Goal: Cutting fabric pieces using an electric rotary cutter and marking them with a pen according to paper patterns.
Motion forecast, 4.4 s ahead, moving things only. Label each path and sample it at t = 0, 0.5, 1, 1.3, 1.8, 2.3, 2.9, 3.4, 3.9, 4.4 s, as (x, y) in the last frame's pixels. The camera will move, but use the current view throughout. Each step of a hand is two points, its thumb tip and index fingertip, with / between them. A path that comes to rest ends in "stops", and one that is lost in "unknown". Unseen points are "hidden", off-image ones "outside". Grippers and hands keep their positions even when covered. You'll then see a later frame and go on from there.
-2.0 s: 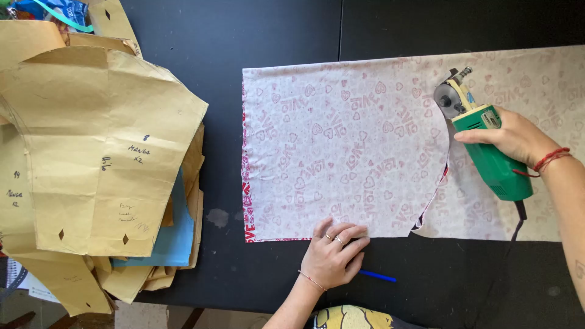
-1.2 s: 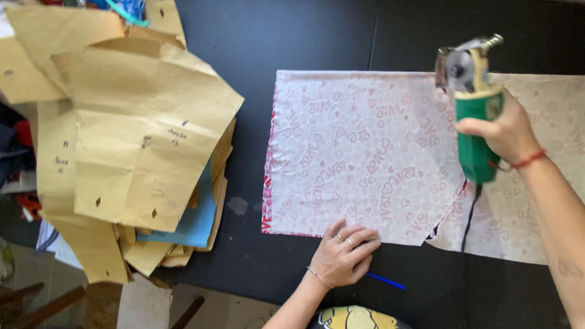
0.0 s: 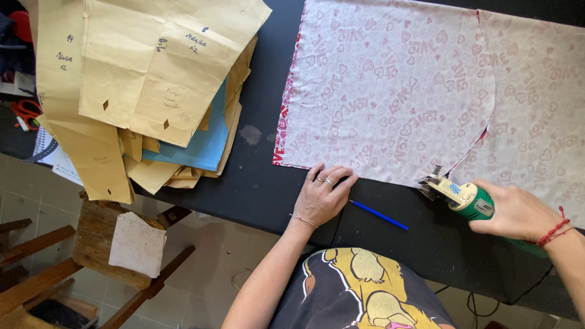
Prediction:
green electric rotary cutter: (478, 206) (448, 188) (408, 165) (379, 153) (329, 140) (300, 178) (289, 143) (297, 97) (305, 67) (398, 218)
red and white fabric scrap strip: hidden hidden (304, 168) (304, 168) (271, 157) (256, 128) (260, 131) (260, 127) (256, 116) (259, 103)
left hand: (346, 184)/(357, 176) (345, 183)/(354, 178) (342, 182)/(350, 178) (342, 188)/(349, 182) (319, 185)/(323, 179) (272, 165)/(264, 138) (259, 166)/(262, 147) (246, 170)/(251, 152) (234, 161)/(234, 135) (326, 179)/(334, 179)
right hand: (476, 228)/(469, 198) (445, 210)/(439, 173) (405, 187)/(409, 159) (377, 173)/(385, 152) (325, 157)/(336, 136) (279, 167)/(310, 172) (261, 121)/(306, 134) (276, 75)/(309, 88) (282, 43)/(311, 59) (383, 215)/(397, 201)

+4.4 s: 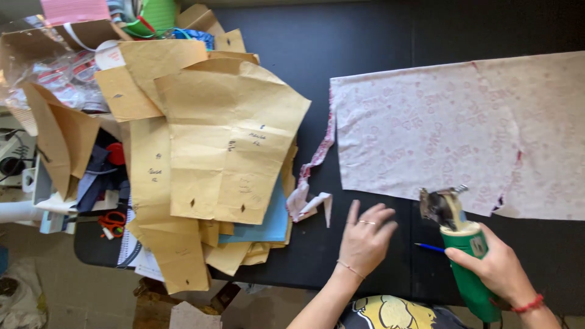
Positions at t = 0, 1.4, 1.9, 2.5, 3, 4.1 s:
green electric rotary cutter: (466, 251) (556, 250) (545, 232) (517, 211) (493, 195) (431, 151)
pink printed fabric sleeve piece: (425, 137) (394, 196) stops
left hand: (389, 228)/(396, 226) (481, 232)/(484, 228) (480, 228)/(484, 221) (479, 227)/(485, 221) (475, 232)/(482, 222) (484, 236)/(488, 221)
right hand: (450, 252)/(458, 235) (538, 262)/(543, 240) (525, 245)/(533, 225) (502, 226)/(510, 205) (478, 208)/(488, 187) (411, 155)/(427, 145)

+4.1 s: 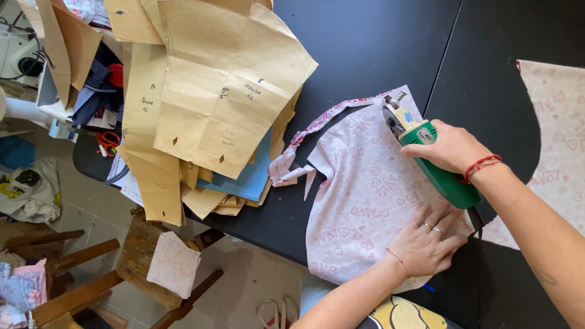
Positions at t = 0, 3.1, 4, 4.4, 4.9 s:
pink printed fabric sleeve piece: (375, 192) (372, 208) (382, 174) (366, 230) (365, 216)
blue pen: (429, 288) (497, 234) (449, 269) (432, 282) (429, 228)
left hand: (453, 252)/(463, 239) (305, 227)/(299, 209) (285, 219)/(282, 212) (298, 263)/(295, 261) (299, 222)/(282, 202)
right hand: (404, 150)/(427, 143) (488, 218)/(478, 221) unknown

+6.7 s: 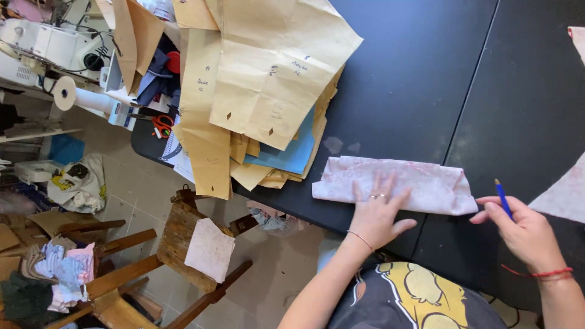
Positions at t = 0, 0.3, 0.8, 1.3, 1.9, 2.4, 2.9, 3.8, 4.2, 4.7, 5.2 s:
pink printed fabric sleeve piece: (393, 186) (350, 183) (219, 162) stops
blue pen: (504, 199) (455, 179) (341, 152) (319, 112) (313, 120) (299, 113) (288, 157) (274, 163) (256, 188) (259, 179) (258, 178)
stack of brown paper patterns: (272, 78) (272, 78) (272, 78) (264, 69) (255, 61) (272, 67) (267, 71) stops
roll of masking tape: hidden hidden hidden hidden (161, 147) (199, 149) (150, 154) (207, 188) (217, 194) stops
left hand: (415, 229)/(413, 193) (308, 181)/(313, 172) (200, 138)/(188, 127) (192, 122)/(175, 108) (206, 163)/(204, 130) (215, 163)/(210, 156) (162, 171)/(173, 177) (220, 194)/(219, 202) (223, 194)/(225, 207) stops
right hand: (486, 205)/(476, 202) (440, 183)/(433, 184) (330, 134)/(329, 135) (304, 106)/(314, 95) (301, 110)/(306, 116) (284, 111)/(292, 108) (287, 141)/(295, 150) (259, 173)/(267, 157) (230, 185)/(245, 189) (233, 173)/(237, 191) (233, 170)/(237, 188)

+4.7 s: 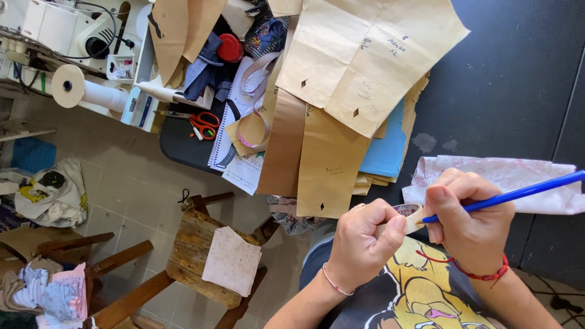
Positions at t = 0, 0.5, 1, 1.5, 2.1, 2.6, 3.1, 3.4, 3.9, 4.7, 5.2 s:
pink printed fabric sleeve piece: (498, 178) (498, 178) (498, 178) (498, 178) (498, 178) (498, 178) (519, 174) (554, 180) outside outside outside
blue pen: (507, 196) (508, 196) (510, 200) (439, 226) (480, 221) (517, 183) (504, 182) (500, 188) outside (486, 167) (430, 157)
roll of masking tape: (405, 219) (406, 216) (396, 205) (366, 185) (200, 176) (183, 147) (188, 148) (188, 148) (188, 148) (188, 148) hidden
left hand: (400, 217)/(393, 233) (398, 216)/(392, 231) (391, 208)/(384, 224) (387, 187)/(383, 171) (194, 179)/(176, 169) (196, 154)/(193, 146) (312, 162)/(327, 154) (452, 186)/(442, 158) outside outside outside
right hand: (435, 187)/(441, 212) (436, 183)/(443, 208) (467, 179)/(454, 173) (403, 188)/(404, 187) (436, 183)/(431, 186) (493, 179)/(502, 174) (494, 188)/(518, 180) (493, 182)/(516, 180) outside (518, 168)/(516, 171) (536, 181)/(545, 162)

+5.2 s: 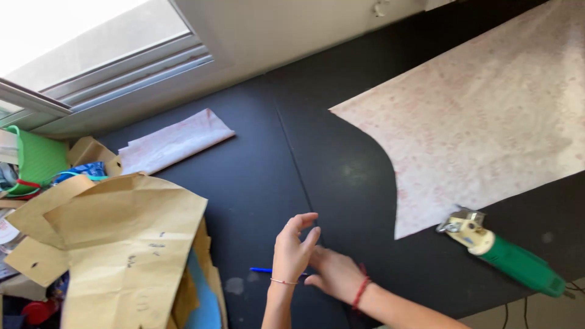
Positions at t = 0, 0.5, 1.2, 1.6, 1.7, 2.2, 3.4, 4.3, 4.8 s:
green electric rotary cutter: (503, 254) (518, 247) (513, 248) stops
large pink printed fabric length: (475, 123) (475, 123) (477, 119) (478, 118) (473, 117) (472, 120) (472, 123) (470, 87) (439, 50)
left hand: (315, 229)/(317, 216) (413, 230)/(402, 217) (421, 202)/(416, 211) (424, 198)/(417, 199) (422, 199)/(416, 200) (423, 206)/(416, 208) (421, 207)/(416, 210) (406, 159)/(410, 150) (332, 102)/(348, 82)
right hand: (311, 280)/(307, 261) (501, 271)/(499, 224) outside outside outside outside outside outside (374, 86)/(358, 75)

